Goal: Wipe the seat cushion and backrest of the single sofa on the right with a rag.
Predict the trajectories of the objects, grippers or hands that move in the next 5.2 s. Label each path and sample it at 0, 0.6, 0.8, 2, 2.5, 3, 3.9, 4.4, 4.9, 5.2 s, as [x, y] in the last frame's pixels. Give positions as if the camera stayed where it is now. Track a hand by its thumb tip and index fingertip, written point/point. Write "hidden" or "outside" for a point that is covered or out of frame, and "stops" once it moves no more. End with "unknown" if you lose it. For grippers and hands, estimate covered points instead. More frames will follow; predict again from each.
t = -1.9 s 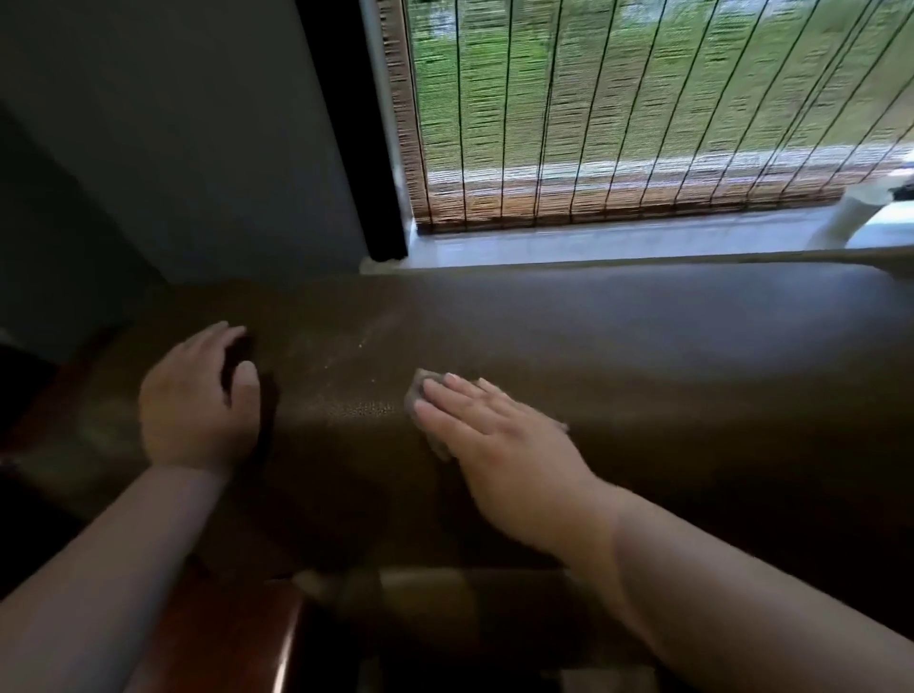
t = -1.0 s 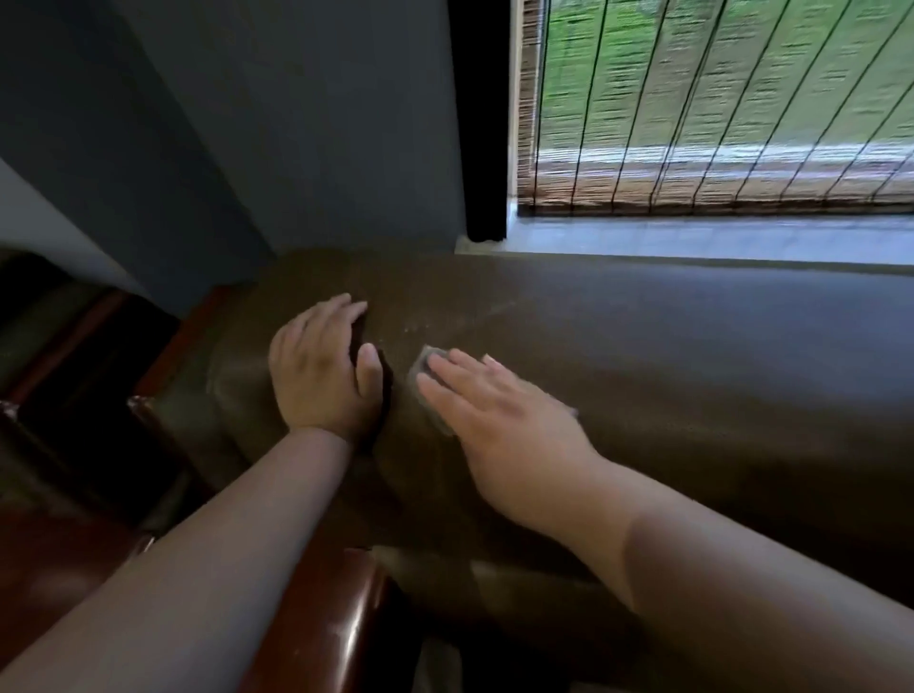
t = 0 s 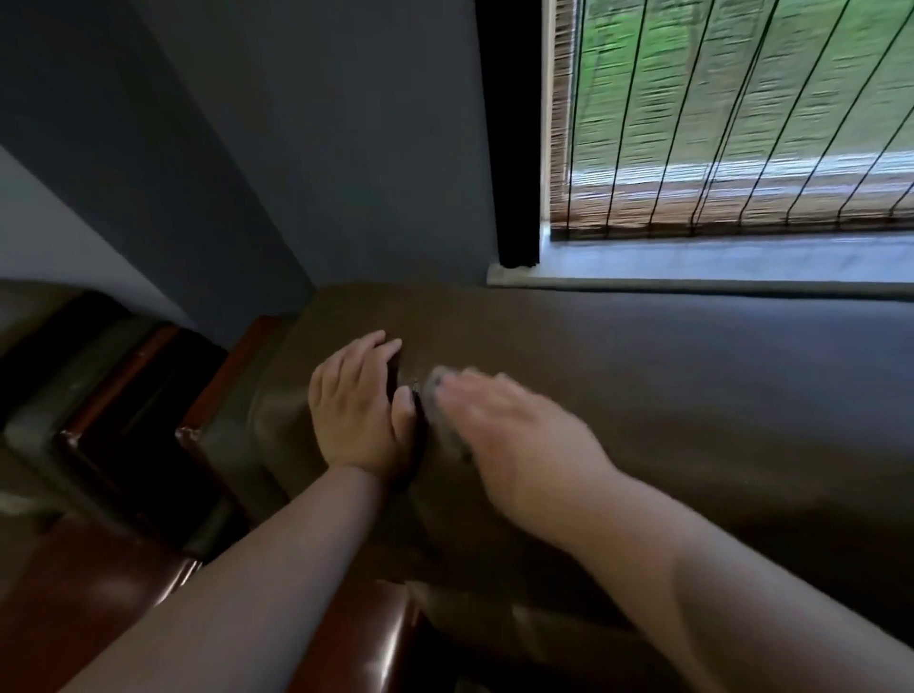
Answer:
small grey rag: [441, 412] [528, 333] [384, 368] [407, 290] [416, 345] [404, 428] [301, 522] [287, 544] [344, 555] [406, 533]
left hand: [398, 377]/[392, 351] [399, 379]/[392, 346] [398, 372]/[387, 344] [253, 386]/[285, 365] [252, 389]/[286, 370] [257, 431]/[274, 397] [300, 682]/[271, 636] [297, 680]/[270, 634] [296, 680]/[269, 634] [337, 623]/[321, 585]
right hand: [479, 437]/[431, 368] [540, 372]/[529, 334] [404, 407]/[372, 351] [401, 297]/[410, 265] [427, 354]/[418, 317] [429, 476]/[399, 410] [336, 560]/[311, 526] [321, 583]/[293, 551] [388, 594]/[352, 566] [461, 556]/[415, 531]

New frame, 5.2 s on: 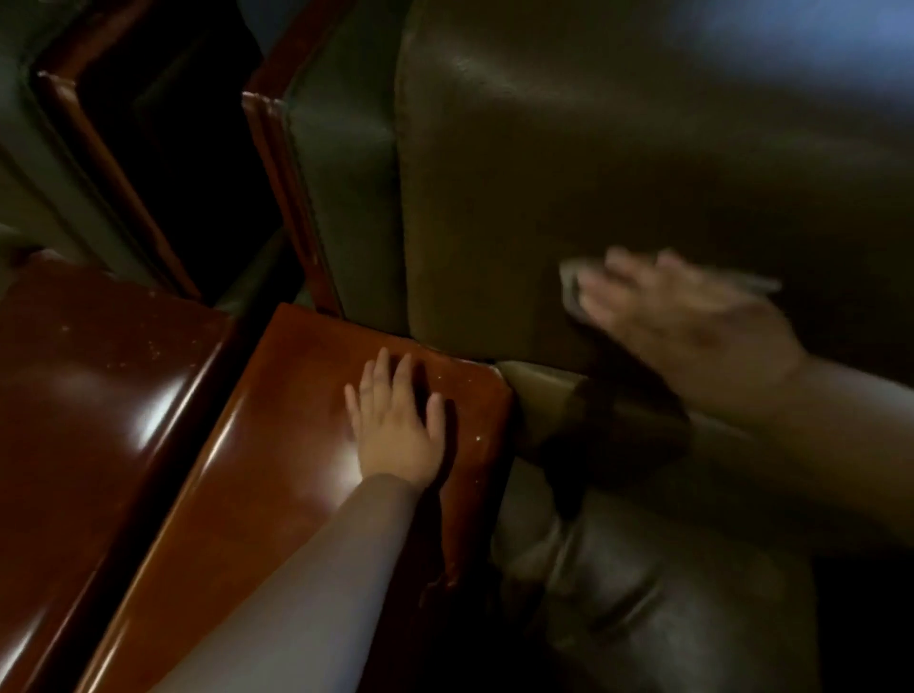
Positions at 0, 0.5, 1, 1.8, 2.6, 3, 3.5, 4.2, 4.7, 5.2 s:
small grey rag: [577, 283] [570, 273] [690, 201] [769, 374] outside outside outside [890, 444] outside outside
left hand: [434, 391]/[405, 356] [483, 395]/[436, 344] [481, 395]/[437, 343] [640, 341]/[633, 247] [824, 246]/outside outside outside outside outside outside
right hand: [654, 314]/[599, 278] [626, 315]/[595, 271] [732, 260]/[719, 201] [790, 409]/[764, 349] [898, 386]/outside outside outside [891, 461]/outside outside outside

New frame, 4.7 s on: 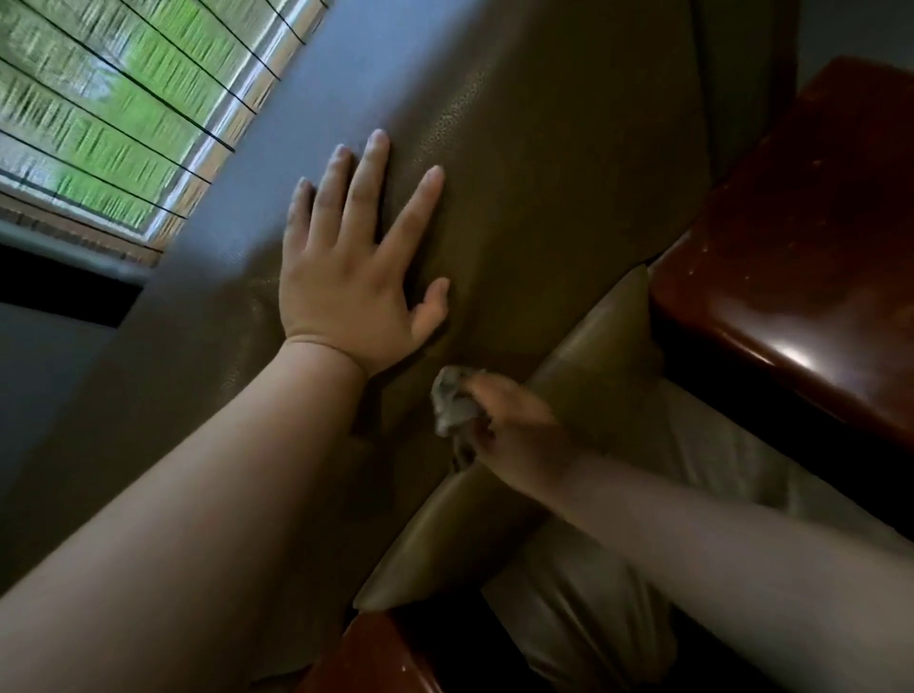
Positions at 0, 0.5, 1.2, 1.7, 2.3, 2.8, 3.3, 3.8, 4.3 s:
small grey rag: [456, 406] [504, 316] [701, 130] [683, 224] [631, 296] [566, 339] [499, 400] [536, 396] [556, 366]
left hand: [445, 268]/[421, 166] [445, 271]/[418, 170] [445, 279]/[416, 175] [447, 279]/[419, 174] [441, 273]/[409, 169] [446, 270]/[415, 165] [435, 263]/[394, 166] [425, 250]/[376, 193] [437, 264]/[414, 160]
right hand: [478, 397]/[470, 364] [516, 327]/[512, 281] [701, 137]/[728, 110] [663, 256]/[674, 237] [628, 308]/[622, 290] [562, 359]/[572, 324] [511, 424]/[512, 377] [523, 412]/[529, 395] [555, 380]/[559, 361]

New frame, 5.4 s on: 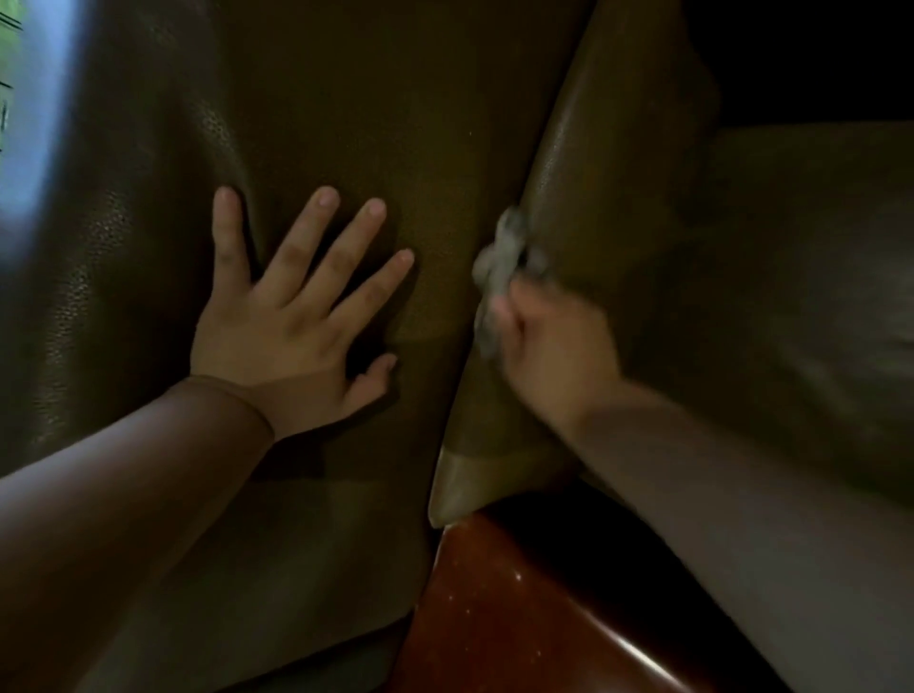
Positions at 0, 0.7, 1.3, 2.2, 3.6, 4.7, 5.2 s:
small grey rag: [503, 272] [495, 337] [493, 337] [620, 196] [617, 188] [691, 140] [650, 253]
left hand: [388, 345]/[391, 239] [391, 345]/[394, 241] [386, 343]/[390, 241] [551, 339]/[532, 250] [545, 343]/[531, 258] [547, 341]/[532, 254] [552, 337]/[535, 251]
right hand: [493, 303]/[492, 310] [512, 352]/[508, 335] [504, 358]/[499, 332] [613, 234]/[600, 243] [575, 225]/[581, 160] [647, 134]/[688, 99] [608, 274]/[658, 232]

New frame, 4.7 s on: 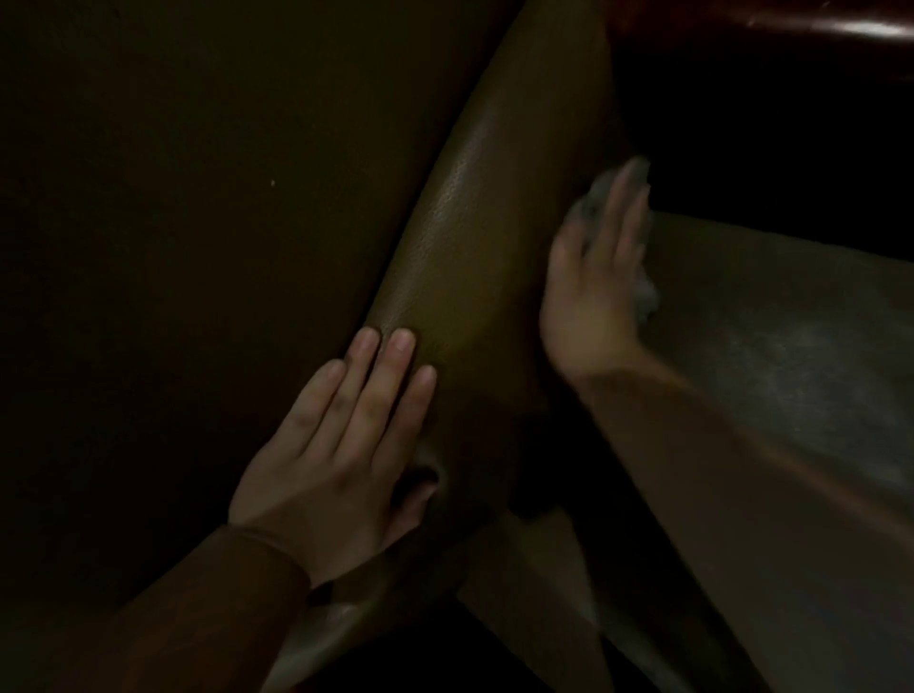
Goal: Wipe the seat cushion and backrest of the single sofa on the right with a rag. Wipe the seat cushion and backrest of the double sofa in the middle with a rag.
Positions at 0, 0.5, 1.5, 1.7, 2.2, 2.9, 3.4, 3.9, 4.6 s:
small grey rag: [617, 229] [559, 356] [463, 590] [331, 653] outside outside hidden hidden hidden
left hand: [420, 459]/[406, 347] [426, 458]/[409, 348] outside outside outside outside unknown
right hand: [567, 214]/[617, 175] [506, 377]/[570, 327] [409, 591]/[455, 566] outside/[356, 595] outside outside unknown

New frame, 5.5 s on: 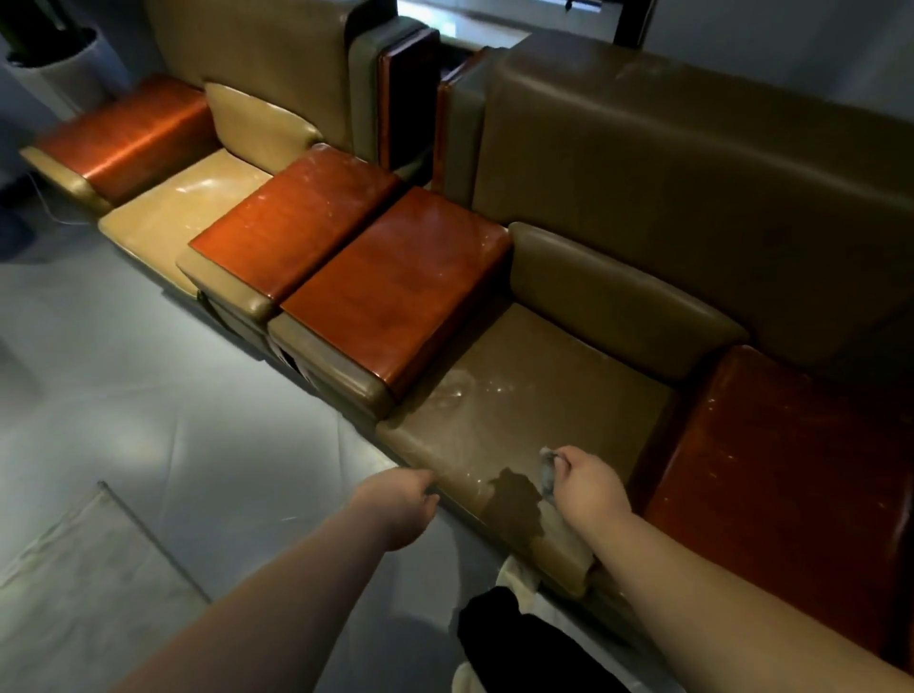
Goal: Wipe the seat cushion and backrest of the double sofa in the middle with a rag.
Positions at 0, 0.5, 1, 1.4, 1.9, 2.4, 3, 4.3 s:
small grey rag: [548, 477] [489, 402] [471, 335] [456, 382] [455, 393] [445, 389] [430, 414] [430, 416]
left hand: [436, 489]/[436, 478] [408, 396]/[409, 393] [401, 331]/[412, 320] [413, 341]/[420, 315] stops
right hand: [560, 452]/[550, 457] [499, 372]/[493, 384] [478, 321]/[478, 332] [427, 408]/[431, 407] [421, 403]/[441, 391] [415, 396]/[432, 377] [406, 423]/[421, 409] [397, 428]/[403, 413]

